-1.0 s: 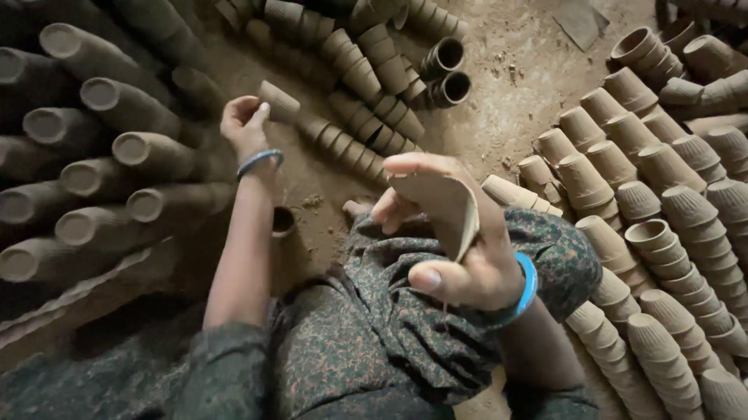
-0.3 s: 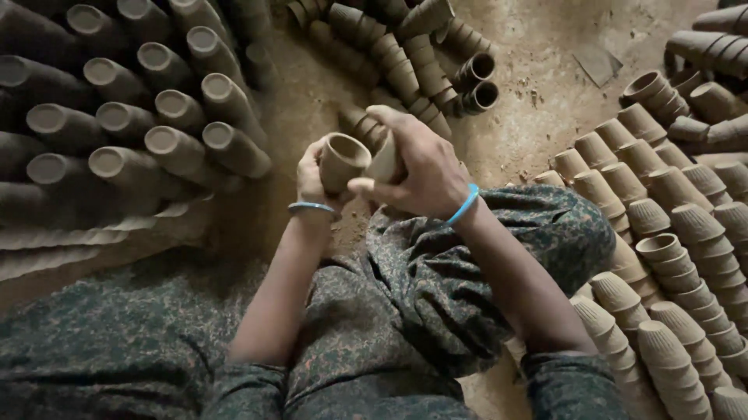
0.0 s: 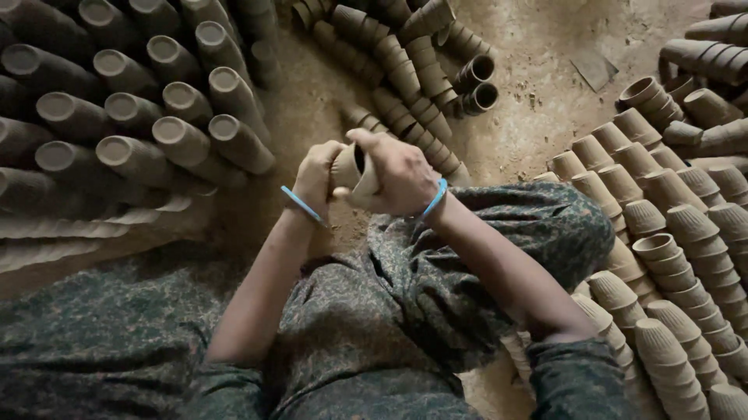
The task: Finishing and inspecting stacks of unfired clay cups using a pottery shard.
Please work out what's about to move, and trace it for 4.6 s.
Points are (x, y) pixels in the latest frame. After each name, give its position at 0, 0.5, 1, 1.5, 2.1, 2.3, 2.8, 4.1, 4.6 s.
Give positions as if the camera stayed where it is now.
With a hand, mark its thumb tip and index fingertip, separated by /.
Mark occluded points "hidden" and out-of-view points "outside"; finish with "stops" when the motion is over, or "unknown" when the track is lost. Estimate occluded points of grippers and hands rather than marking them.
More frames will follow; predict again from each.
ribbed unfired clay cup: (346, 167) (350, 174) (357, 172) (361, 173) (375, 178) (369, 171) (359, 173) (367, 173) (340, 157)
curved pottery shard: (367, 177) (367, 183) (380, 183) (386, 183) (396, 178) (387, 161) (383, 179) (389, 163) (403, 130)
left hand: (342, 142)/(356, 151) (339, 148)/(351, 162) (342, 148)/(343, 159) (339, 144)/(341, 158) (349, 148)/(352, 164) (347, 144)/(350, 160) (339, 143)/(344, 161) (347, 143)/(348, 157) (331, 134)/(342, 136)
right hand: (339, 201)/(347, 136) (342, 190)/(351, 146) (362, 151)/(349, 165) (356, 163)/(351, 152) (373, 151)/(358, 152) (360, 165)/(357, 150) (369, 131)/(347, 160) (362, 147)/(357, 157) (378, 131)/(380, 114)

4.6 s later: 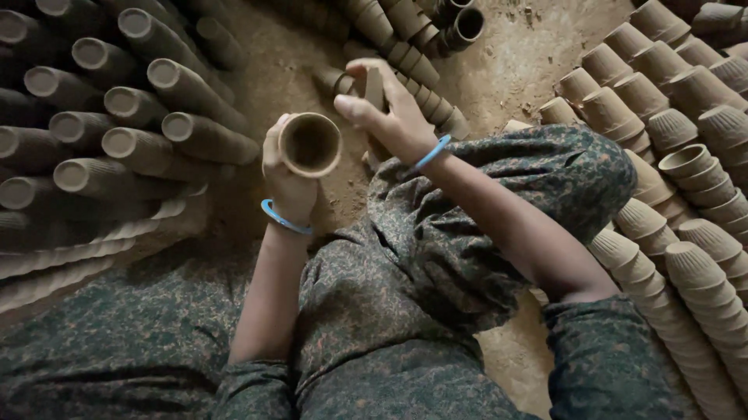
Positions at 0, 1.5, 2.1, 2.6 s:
curved pottery shard: (374, 99) (379, 44) (384, 55) (384, 67)
right hand: (344, 108)/(347, 86) (351, 80)/(358, 21) (350, 110)/(359, 25) (353, 119)/(358, 33)

